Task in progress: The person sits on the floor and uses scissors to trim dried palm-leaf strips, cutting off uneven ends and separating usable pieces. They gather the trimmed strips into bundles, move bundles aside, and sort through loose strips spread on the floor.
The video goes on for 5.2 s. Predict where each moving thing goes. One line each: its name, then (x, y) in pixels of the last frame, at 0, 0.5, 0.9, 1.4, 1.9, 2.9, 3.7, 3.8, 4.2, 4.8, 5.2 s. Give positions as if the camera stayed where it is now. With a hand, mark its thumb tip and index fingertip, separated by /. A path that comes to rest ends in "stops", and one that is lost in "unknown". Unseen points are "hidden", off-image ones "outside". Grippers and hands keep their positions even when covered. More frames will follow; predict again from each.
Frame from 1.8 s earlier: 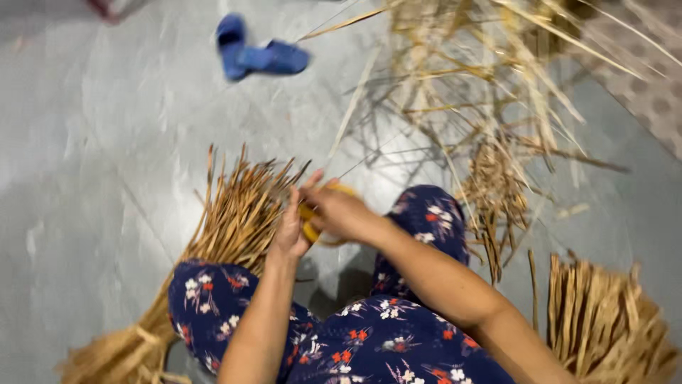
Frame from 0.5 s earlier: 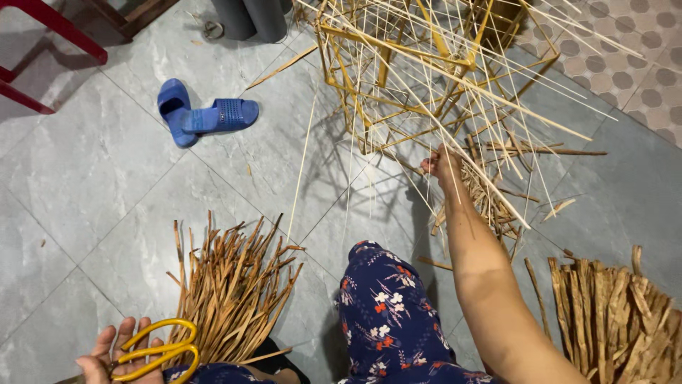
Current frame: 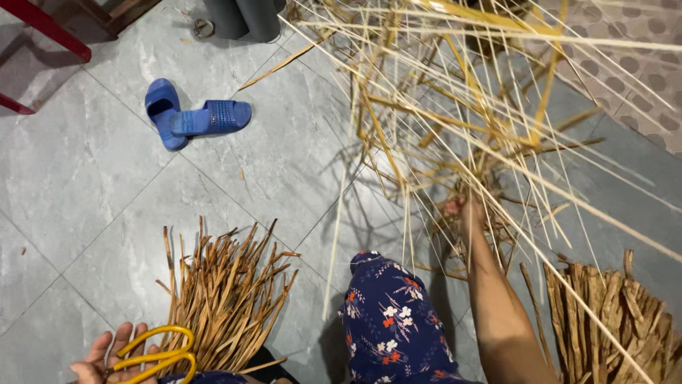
yellow-handled scissors: (123, 368) (138, 362) (141, 363) (150, 353) (144, 363) (137, 356) (195, 333) (224, 331) (298, 251) (315, 257) (324, 270)
wire basket frame with white sticks: (458, 101) (509, 96) (489, 66) (473, 63) (445, 56) (412, 126) stops
long tied bundle of palm-leaf strips: (222, 309) (222, 309) (222, 309) (222, 309) (222, 309) (222, 309) (222, 309) (222, 309) (222, 309) outside outside
left hand: (67, 362)/(110, 331) (101, 352)/(108, 326) (83, 340)/(110, 321) (97, 342)/(124, 324) (83, 355)/(124, 330) (106, 342)/(143, 316) (175, 319)/(202, 275) (198, 314)/(207, 276) outside outside outside
right hand: (472, 171)/(456, 189) (497, 182)/(489, 196) (480, 131)/(471, 145) (447, 134)/(441, 144) (429, 97)/(417, 108) (397, 198)/(398, 186) (239, 345)/(207, 309) (242, 341)/(217, 302) (292, 268)/(283, 243) (314, 280)/(314, 247) (322, 289)/(319, 257)

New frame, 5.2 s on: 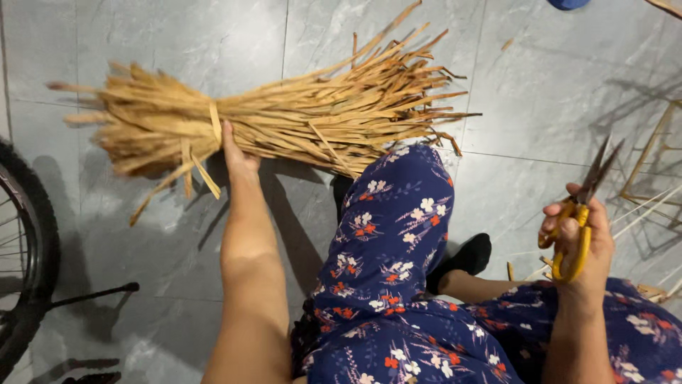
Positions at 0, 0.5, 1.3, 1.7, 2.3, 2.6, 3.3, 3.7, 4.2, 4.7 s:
yellow-handled scissors: (580, 207) (594, 188) (675, 226) (647, 226) (607, 225) (602, 219) (607, 213) (615, 209) (615, 204) (603, 205)
long tied bundle of palm-leaf strips: (272, 117) (262, 25) (391, 105) (394, 113) stops
left hand: (219, 107)/(236, 100) outside (416, 102)/(408, 87) (427, 90)/(433, 87) (440, 109)/(422, 88) (429, 98)/(421, 98) (438, 91)/(439, 88) (416, 88)/(419, 97) (454, 74)/(461, 82) (429, 106)/(420, 91)
right hand: (569, 218)/(573, 192) (578, 206)/(588, 167) (669, 249)/(660, 201) (639, 247)/(631, 205) (596, 242)/(592, 205) (589, 235)/(588, 201) (595, 226)/(595, 194) (604, 221)/(602, 190) (605, 216)/(604, 185) (594, 216)/(594, 186)

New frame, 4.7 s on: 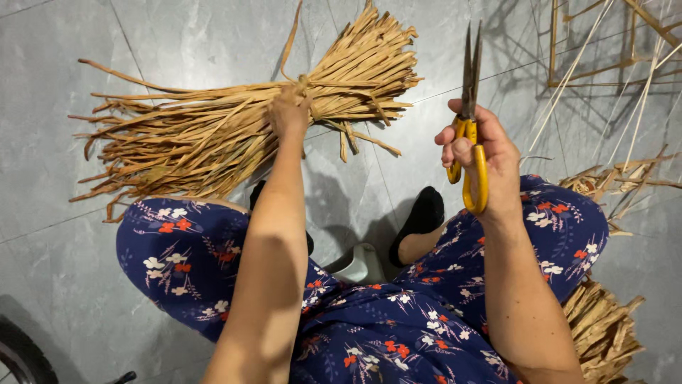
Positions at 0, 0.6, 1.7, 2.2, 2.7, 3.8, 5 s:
yellow-handled scissors: (467, 122) (467, 123) (474, 121) (478, 129) (468, 130) stops
long tied bundle of palm-leaf strips: (250, 123) (250, 123) (250, 123) (250, 123) (250, 123) (260, 141) (268, 136)
left hand: (305, 91)/(289, 81) (314, 78)/(312, 70) (357, 175)/(356, 161) (311, 98)/(297, 76) (309, 100)/(304, 66) (318, 135)/(283, 111) (336, 124)/(327, 100)
right hand: (457, 139)/(456, 104) (454, 141)/(455, 107) (463, 142)/(462, 106) (465, 149)/(467, 113) (456, 149)/(458, 116) stops

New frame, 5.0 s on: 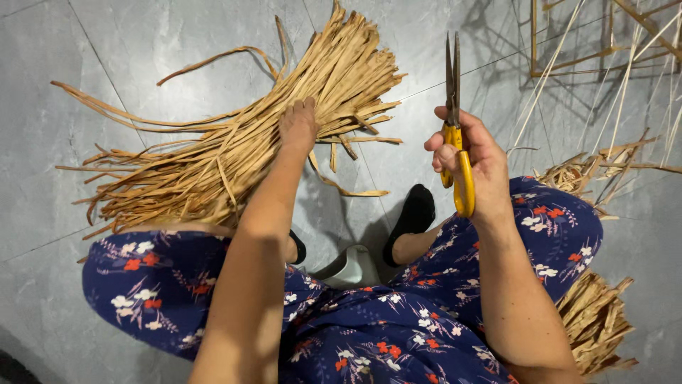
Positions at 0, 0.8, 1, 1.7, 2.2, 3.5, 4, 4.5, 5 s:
yellow-handled scissors: (453, 127) (443, 104) (438, 103) (452, 51) (443, 42) (426, 134) (426, 142) (445, 124) (414, 136)
long tied bundle of palm-leaf strips: (250, 144) (237, 141) stops
small bunch of palm-leaf strips: hidden (272, 53) (276, 52) (327, 74) (302, 76) (305, 96) (314, 101) (316, 92) (332, 95)
single dried palm-leaf strip: hidden hidden hidden hidden hidden (331, 135) (333, 140) (333, 135) (356, 136)
left hand: (322, 123)/(311, 99) (291, 41)/(289, 39) (300, 36)/(300, 22) (348, 91)/(351, 72) (327, 66)/(332, 61) (337, 107)/(341, 98) (343, 115)/(347, 109) (344, 97)/(353, 91) (365, 104)/(373, 89)
right hand: (438, 147)/(442, 111) (428, 119)/(429, 86) (423, 117)/(425, 85) (441, 64)/(443, 33) (416, 67)/(423, 27) (398, 170)/(409, 109) (399, 174)/(410, 124) (413, 145)/(425, 115) (381, 154)/(405, 104)

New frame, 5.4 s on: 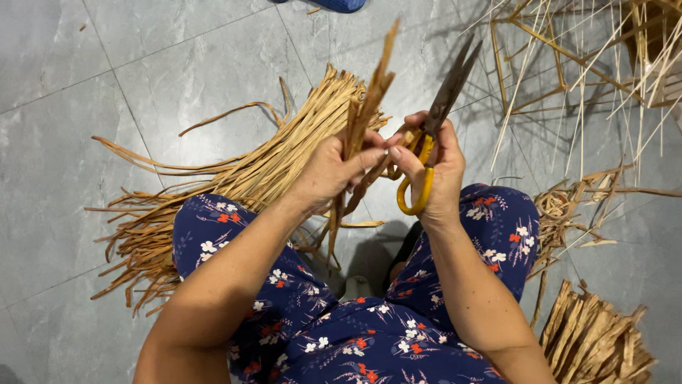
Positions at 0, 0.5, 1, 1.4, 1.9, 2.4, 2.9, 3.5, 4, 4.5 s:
yellow-handled scissors: (428, 132) (434, 133) (411, 153) (382, 163) (381, 165) (384, 164) (406, 139) (436, 120) (391, 147) (381, 150)
single dried palm-leaf strip: (362, 187) (358, 196) (356, 186) (368, 185) (368, 189) (370, 192) (371, 190) (386, 166) (184, 83) (262, 100)
left hand: (379, 151)/(380, 146) (364, 144)/(357, 125) (360, 138)/(364, 123) (357, 138)/(359, 128) (356, 137)/(358, 131) (360, 139)/(362, 133) (357, 135)/(359, 128) (392, 177)/(394, 172) (88, 58)/(94, 37) (254, 107)/(218, 60)
right hand: (394, 148)/(413, 121) (397, 150)/(417, 121) (378, 174)/(402, 125) (355, 188)/(384, 136) (354, 186)/(381, 145) (356, 181)/(382, 142) (376, 163)/(387, 136) (402, 141)/(417, 115) (377, 169)/(377, 141) (374, 156)/(380, 129)

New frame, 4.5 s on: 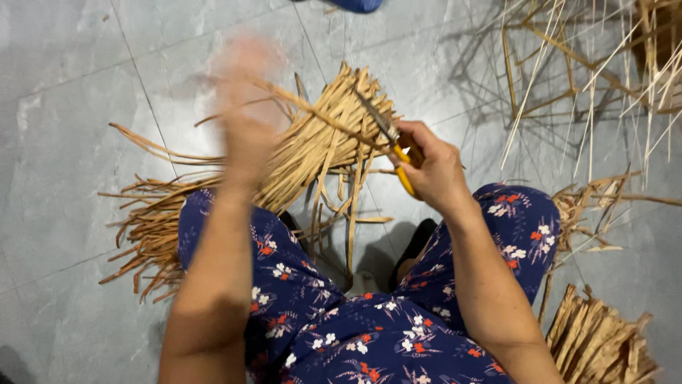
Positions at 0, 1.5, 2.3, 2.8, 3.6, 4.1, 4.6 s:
yellow-handled scissors: (395, 147) (465, 108) (424, 144) (441, 128) outside (538, 314) (508, 334)
single dried palm-leaf strip: (282, 94) (356, 115) (344, 123) (339, 128) (444, 154) (460, 179) (423, 168)
left hand: (273, 101)/(242, 54) (355, 121)/(362, 115) (340, 124)/(343, 117) (343, 117)/(347, 110) (352, 157)/(362, 137) (416, 101)/(437, 79) (342, 97)/(342, 85)
right hand: (388, 153)/(395, 127) (432, 120)/(454, 95) (404, 165)/(410, 137) (419, 134)/(420, 124) (666, 184)/outside (532, 293)/(540, 303) (503, 311)/(512, 319)

